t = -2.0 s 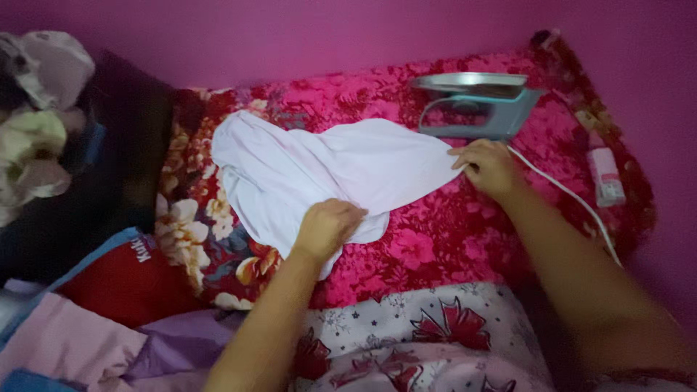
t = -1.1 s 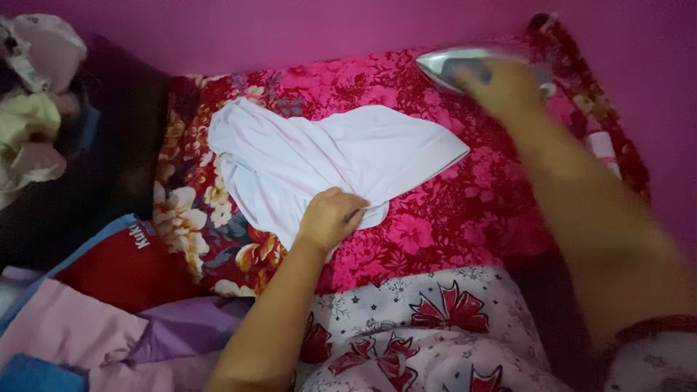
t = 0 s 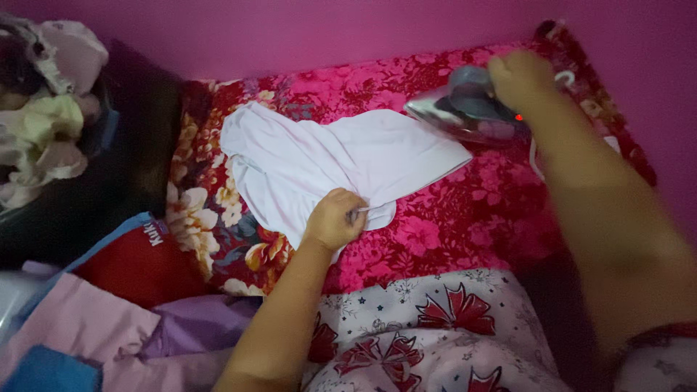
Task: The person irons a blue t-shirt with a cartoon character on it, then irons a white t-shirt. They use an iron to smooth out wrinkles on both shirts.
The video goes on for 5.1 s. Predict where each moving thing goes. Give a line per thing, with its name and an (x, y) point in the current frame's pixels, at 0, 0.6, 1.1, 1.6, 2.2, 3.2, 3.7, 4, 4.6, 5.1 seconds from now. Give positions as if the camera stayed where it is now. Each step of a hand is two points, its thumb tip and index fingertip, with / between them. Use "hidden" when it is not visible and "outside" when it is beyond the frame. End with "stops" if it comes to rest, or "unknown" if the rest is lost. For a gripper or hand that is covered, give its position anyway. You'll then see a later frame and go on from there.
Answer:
grey and teal clothes iron: (470, 109) (444, 162) (444, 169) (462, 145) (512, 56) (498, 99) stops
white garment: (329, 168) (321, 166) (325, 167) (326, 167) (327, 165) (323, 164) (315, 163) (312, 166) (312, 172) (311, 185)
left hand: (362, 214)/(363, 208) (359, 216)/(358, 210) (360, 216)/(356, 210) (358, 217)/(352, 213) (357, 215)/(355, 209) (357, 209)/(352, 203) (332, 187)/(331, 179) (310, 178)/(308, 173) (345, 203)/(335, 196) (360, 208)/(375, 196)
right hand: (492, 59)/(495, 79) (446, 129)/(457, 138) (445, 145)/(454, 150) (459, 105)/(473, 121) (513, 63)/(523, 56) (437, 195)/(406, 160) (427, 169)/(418, 151) (421, 163)/(425, 146) (420, 190)/(424, 179) (395, 277)/(387, 252)

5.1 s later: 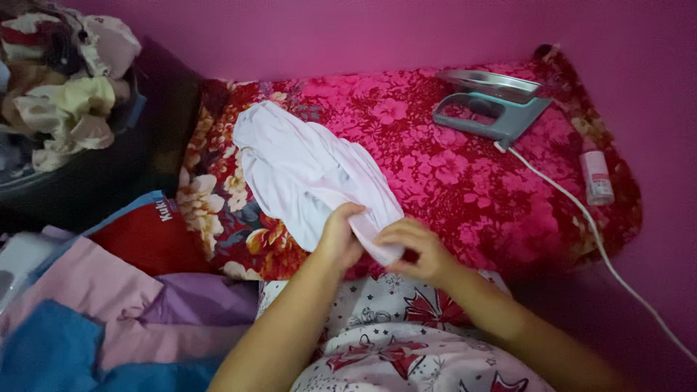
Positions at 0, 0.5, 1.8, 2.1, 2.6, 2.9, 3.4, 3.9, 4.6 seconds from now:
white garment: (316, 180) (317, 206) (359, 214) (353, 213) (362, 208) (333, 237) (309, 226) (334, 198) outside
left hand: (360, 204)/(375, 195) (306, 217)/(342, 184) (286, 221)/(291, 214) (280, 209)/(296, 199) (110, 185)/(118, 169) (121, 190)/(133, 173) (101, 190)/(114, 168) (56, 180)/(75, 152) outside
right hand: (389, 269)/(383, 245) (366, 184)/(354, 170) (432, 205)/(433, 200) (423, 214)/(425, 206) (583, 216)/(576, 208) (462, 241)/(456, 226) (425, 266)/(421, 253) (575, 172)/(578, 159) outside

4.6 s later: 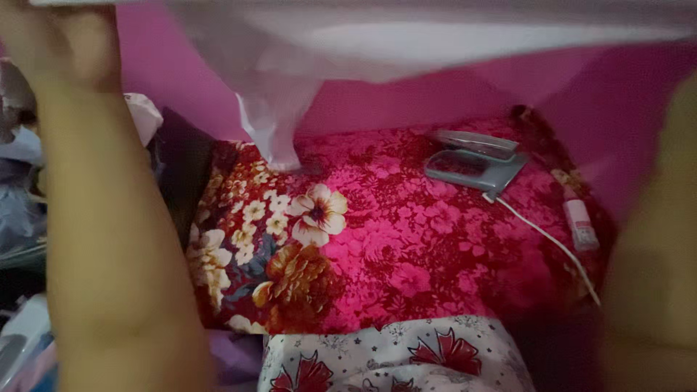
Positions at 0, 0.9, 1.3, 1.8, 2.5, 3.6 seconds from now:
grey and teal clothes iron: (477, 161) (477, 161) (477, 161) (477, 161) (477, 161) (474, 124)
white garment: (354, 41) (349, 207) (352, 213) stops
left hand: outside (204, 255)/(187, 255) (303, 225)/(306, 214) (301, 237)/(282, 213) (258, 240)/(249, 228) (255, 244)/(250, 234)
right hand: (649, 63)/(649, 61) (557, 236)/(545, 227) (427, 235)/(413, 216) (436, 224)/(441, 198) (540, 178)/(549, 161) (496, 110)/(505, 90)

